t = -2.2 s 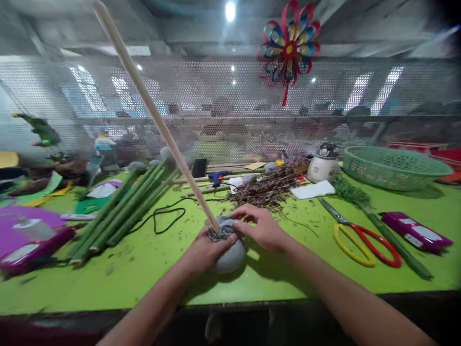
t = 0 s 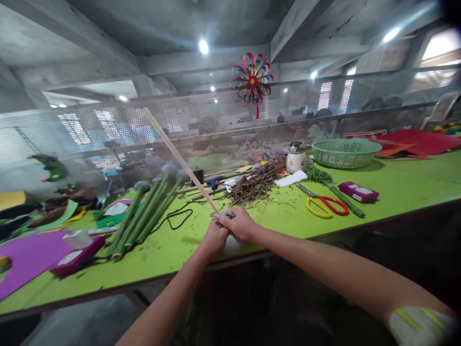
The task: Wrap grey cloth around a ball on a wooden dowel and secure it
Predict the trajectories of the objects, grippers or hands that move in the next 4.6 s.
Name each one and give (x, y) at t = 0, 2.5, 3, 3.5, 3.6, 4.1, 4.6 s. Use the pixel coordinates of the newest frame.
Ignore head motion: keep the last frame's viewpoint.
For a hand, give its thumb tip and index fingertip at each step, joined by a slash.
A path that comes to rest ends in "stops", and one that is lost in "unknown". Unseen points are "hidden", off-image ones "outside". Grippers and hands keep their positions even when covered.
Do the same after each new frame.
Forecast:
right hand: (217, 217)/(227, 224) (216, 217)/(220, 219) (217, 217)/(221, 221) (221, 215)/(223, 219) (224, 210)/(224, 220) stops

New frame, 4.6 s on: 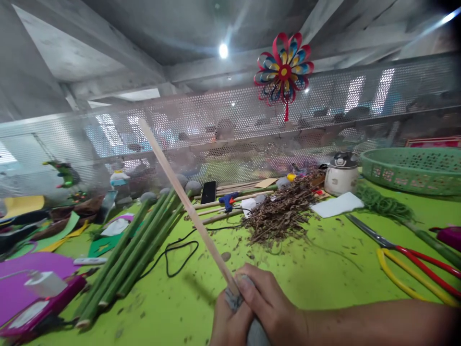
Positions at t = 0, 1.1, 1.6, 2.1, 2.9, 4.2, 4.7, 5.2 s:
wooden dowel with grey cloth-wrapped ball: (200, 228) (199, 204) (209, 197) (212, 195) (258, 194) (229, 202) (211, 201) (209, 204)
left hand: (258, 293)/(262, 295) (243, 249)/(251, 266) unknown
right hand: (242, 282)/(241, 299) (244, 292)/(246, 272) (246, 281)/(242, 269) (244, 281)/(248, 276) (268, 286)/(260, 279) (255, 274)/(247, 266) (260, 294)/(263, 296) (251, 301)/(255, 287)

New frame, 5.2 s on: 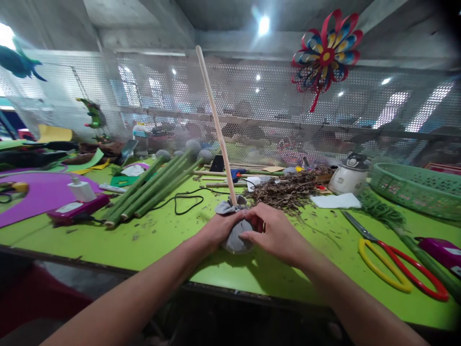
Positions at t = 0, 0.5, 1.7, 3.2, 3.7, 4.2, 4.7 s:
wooden dowel with grey cloth-wrapped ball: (225, 157) (233, 151) (235, 145) (247, 156) (239, 159) (235, 158) (235, 158)
left hand: (247, 212)/(248, 217) (239, 203)/(246, 216) (257, 236)/(256, 229) unknown
right hand: (243, 235)/(248, 227) (242, 230)/(247, 231) (245, 223)/(249, 225) (242, 199)/(237, 211) (234, 209)/(239, 212) (242, 205)/(238, 214) (253, 217)/(254, 215)

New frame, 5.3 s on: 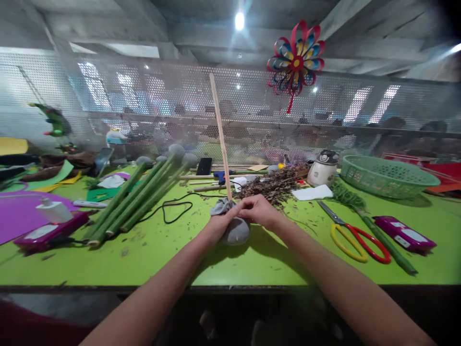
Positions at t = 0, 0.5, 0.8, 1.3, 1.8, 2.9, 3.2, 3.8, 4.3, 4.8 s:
wooden dowel with grey cloth-wrapped ball: (225, 163) (233, 167) (235, 166) (232, 170) (234, 169) (233, 168) (233, 168) (233, 168) (230, 164) (229, 166)
left hand: (242, 207)/(243, 209) (248, 222)/(248, 217) (249, 223)/(250, 220) stops
right hand: (235, 215)/(240, 217) (240, 217)/(241, 218) (241, 218)/(243, 219) (246, 216)/(247, 216) (253, 208)/(248, 208) (251, 222)/(251, 224) (249, 223)/(249, 224) (256, 199)/(260, 202) (263, 190)/(268, 195) (272, 183)/(272, 189)

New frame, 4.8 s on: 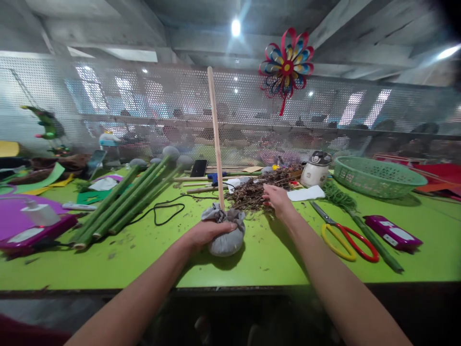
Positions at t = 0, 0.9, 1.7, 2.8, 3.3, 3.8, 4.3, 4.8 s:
wooden dowel with grey cloth-wrapped ball: (219, 167) (213, 167) (215, 159) (199, 165) (188, 166) (193, 165) (201, 166) (214, 171)
left hand: (237, 225)/(239, 223) (232, 214)/(234, 216) (237, 221)/(239, 220) unknown
right hand: (263, 184)/(264, 190) (235, 219)/(237, 221) (228, 214)/(226, 217) (218, 205)/(218, 215) (208, 221)/(213, 206) (215, 216)/(216, 207) (218, 222)/(224, 220) (220, 212)/(227, 213)

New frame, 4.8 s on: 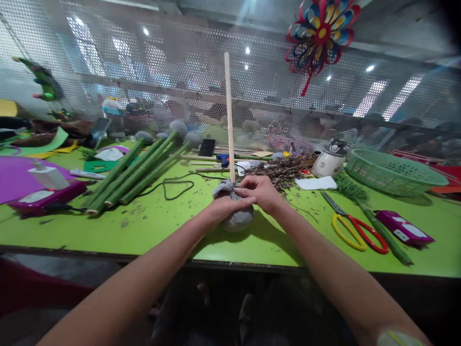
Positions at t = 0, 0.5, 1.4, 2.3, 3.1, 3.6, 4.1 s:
wooden dowel with grey cloth-wrapped ball: (231, 147) (235, 136) (224, 138) (228, 138) (225, 143) (232, 146) (241, 142)
left hand: (253, 198)/(252, 197) (254, 210)/(255, 201) (251, 201)/(252, 202) (249, 197)/(250, 197) (240, 178)/(247, 192) (255, 203)/(254, 193) (254, 199)/(257, 199)
right hand: (235, 191)/(241, 192) (237, 193)/(238, 197) (236, 191)/(230, 201) (237, 186)/(228, 196) (235, 200)/(238, 204) (242, 192)/(244, 193) (242, 195)/(244, 197)

